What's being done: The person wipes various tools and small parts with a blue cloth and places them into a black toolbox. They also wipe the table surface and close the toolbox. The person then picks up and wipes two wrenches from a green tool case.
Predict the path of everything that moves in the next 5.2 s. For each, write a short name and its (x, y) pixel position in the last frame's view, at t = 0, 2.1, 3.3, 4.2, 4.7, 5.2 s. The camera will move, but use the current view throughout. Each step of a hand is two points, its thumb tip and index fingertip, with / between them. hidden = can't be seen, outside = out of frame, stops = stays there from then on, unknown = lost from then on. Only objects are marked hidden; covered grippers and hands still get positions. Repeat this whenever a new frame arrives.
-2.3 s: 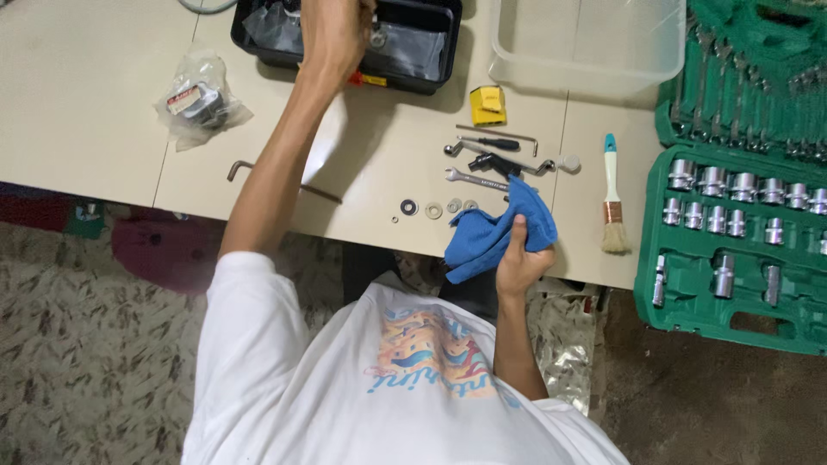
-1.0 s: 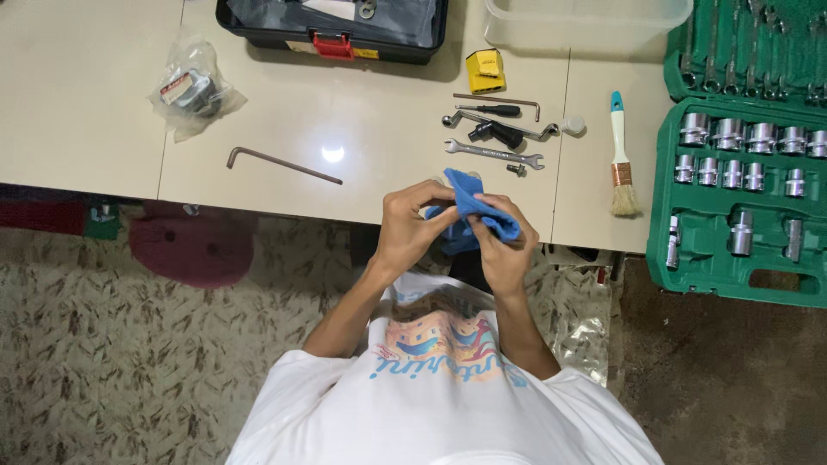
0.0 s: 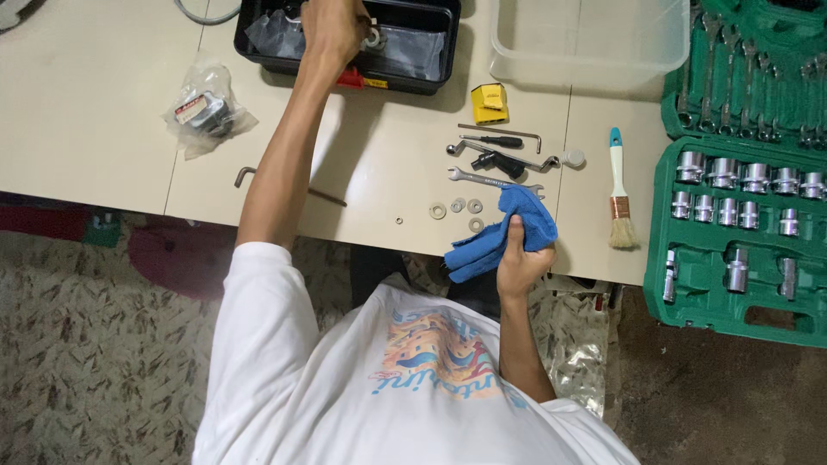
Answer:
blue cloth: (498, 238) (516, 232) (496, 241) (479, 264) (470, 276) (483, 264)
right hand: (517, 217)/(518, 211) (537, 217)/(535, 212) (521, 253)/(514, 231) (524, 294)/(484, 250) (484, 268)/(488, 262) (513, 253)/(510, 246)

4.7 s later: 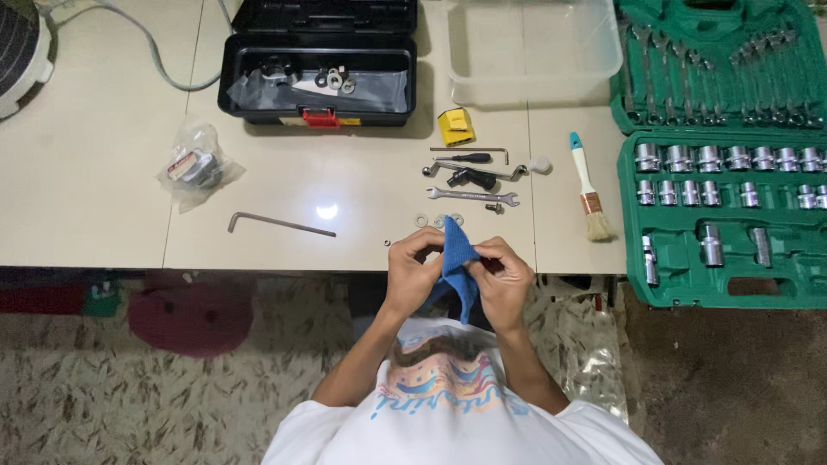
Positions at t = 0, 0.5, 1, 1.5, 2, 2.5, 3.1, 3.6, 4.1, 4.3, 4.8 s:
blue cloth: (456, 265) (466, 251) (514, 245) (519, 234) (516, 237) (512, 238) (469, 261) (460, 246) (519, 240) (525, 241) (534, 235)
large metal washer: (421, 221) (421, 221) (421, 221) (421, 221) (419, 205) (444, 216) (446, 221) (448, 225) hidden hidden hidden
left hand: (454, 250)/(455, 242) (443, 224)/(441, 219) (327, 69)/(334, 65) (391, 156)/(400, 148) (419, 212)/(420, 198) (443, 217)/(440, 210) (464, 247)/(468, 239) (439, 217)/(430, 205) (334, 59)/(332, 54) (337, 63)/(338, 63) (429, 212)/(434, 198)
right hand: (469, 256)/(471, 249) (494, 240)/(489, 233) (543, 225)/(525, 215) (550, 227)/(529, 211) (553, 230)/(531, 208) (532, 230)/(517, 211) (475, 246)/(479, 245) (484, 236)/(479, 231) (526, 228)/(514, 220) (529, 227)/(518, 220) (532, 228)/(525, 223)

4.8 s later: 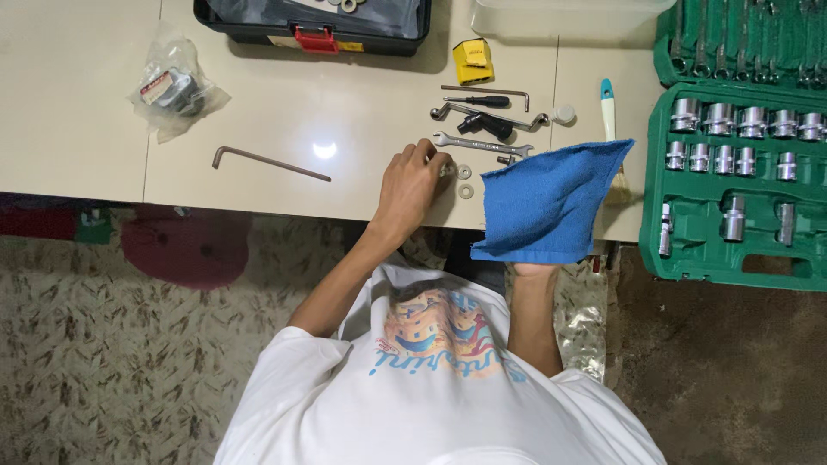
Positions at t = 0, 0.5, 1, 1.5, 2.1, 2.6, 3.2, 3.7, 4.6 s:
blue cloth: (549, 207) (533, 204) (471, 217) (485, 211) (518, 218) (526, 217) (489, 230) (485, 234) (531, 212)
small metal washer: (447, 169) (479, 183) (445, 152) (408, 116) hidden hidden hidden hidden hidden
left hand: (437, 174)/(444, 159) (476, 188)/(474, 176) (470, 210)/(472, 171) (400, 118)/(396, 102) outside outside (473, 210)/(469, 202) (470, 209)/(466, 207) outside
right hand: (548, 199)/(541, 192) (523, 197)/(520, 193) (488, 211)/(489, 205) (516, 198)/(496, 187) (528, 198)/(510, 181) (535, 199)/(519, 180) (500, 200)/(490, 181) (486, 220)/(484, 211) (530, 188)/(524, 180)

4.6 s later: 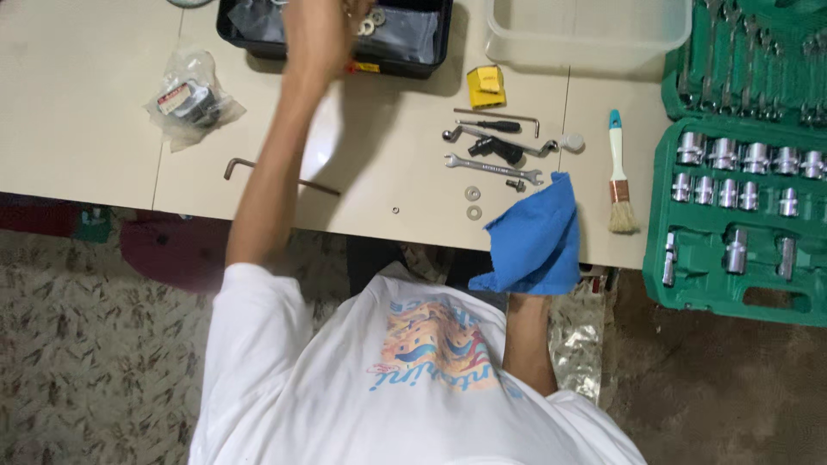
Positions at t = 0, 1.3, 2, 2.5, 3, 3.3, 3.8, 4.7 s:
blue cloth: (534, 242) (536, 246) (506, 263) (518, 245) (527, 244) (518, 249) (507, 261) (535, 251)
small metal washer: (473, 194) (495, 215) hidden hidden hidden hidden hidden hidden
left hand: (370, 27)/(371, 25) (493, 218)/(491, 210) (495, 244)/(495, 226) unknown
right hand: (533, 218)/(528, 209) (539, 221)/(530, 208) (517, 238)/(504, 232) (548, 205)/(531, 196) (555, 219)/(540, 208) (545, 214)/(527, 202) (511, 235)/(493, 223) (568, 224)/(542, 204)

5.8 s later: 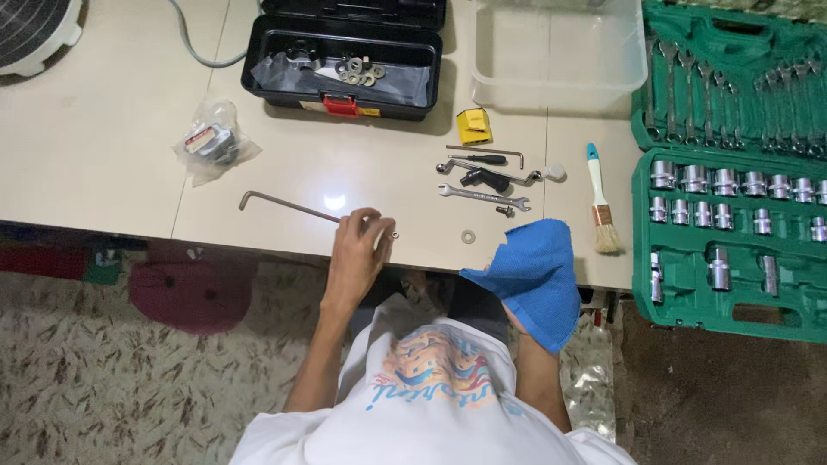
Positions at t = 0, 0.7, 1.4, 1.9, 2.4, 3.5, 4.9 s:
blue cloth: (534, 276) (506, 293) (489, 293) (491, 294) (498, 282) (551, 293) (500, 286)
flat metal washer: (468, 236) (468, 236) (468, 236) (468, 236) hidden hidden (450, 255)
left hand: (387, 235)/(388, 221) (468, 294)/(471, 279) (468, 285)/(464, 277) (469, 277)/(470, 274) (452, 230)/(454, 223) (476, 250)/(477, 224) (465, 257)/(452, 220)
right hand: (551, 249)/(535, 226) (523, 269)/(502, 255) (505, 278)/(486, 260) (495, 293)/(479, 268) (493, 284)/(484, 251) (505, 279)/(545, 244) (494, 282)/(487, 247)

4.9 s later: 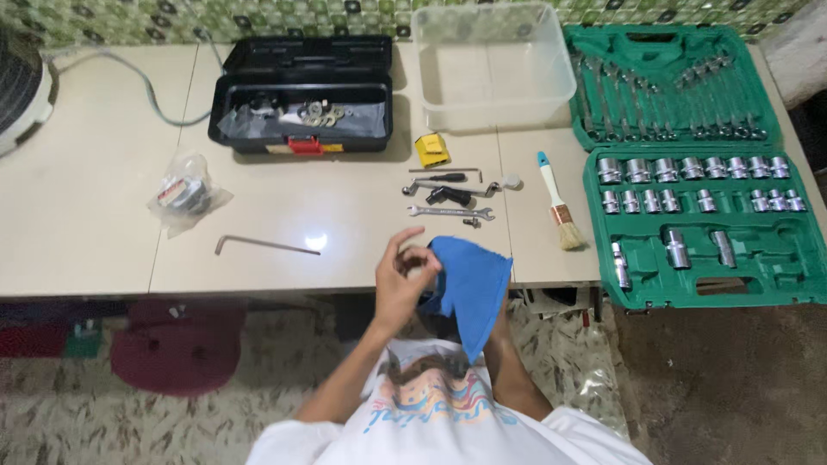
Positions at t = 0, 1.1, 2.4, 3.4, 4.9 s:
blue cloth: (472, 285) (477, 278) (461, 266) (452, 296) (441, 245)
long brown hex key: (267, 244) (267, 244) (286, 231) (421, 243) (466, 235)
left hand: (437, 264)/(420, 231) (445, 261)/(437, 237) (292, 233)/(291, 224) (401, 231)/(404, 227) (447, 272)/(457, 282)
right hand: (464, 281)/(456, 252) (500, 254)/(470, 240) (505, 255)/(489, 243) (479, 259)/(457, 258) (463, 256)/(458, 262)

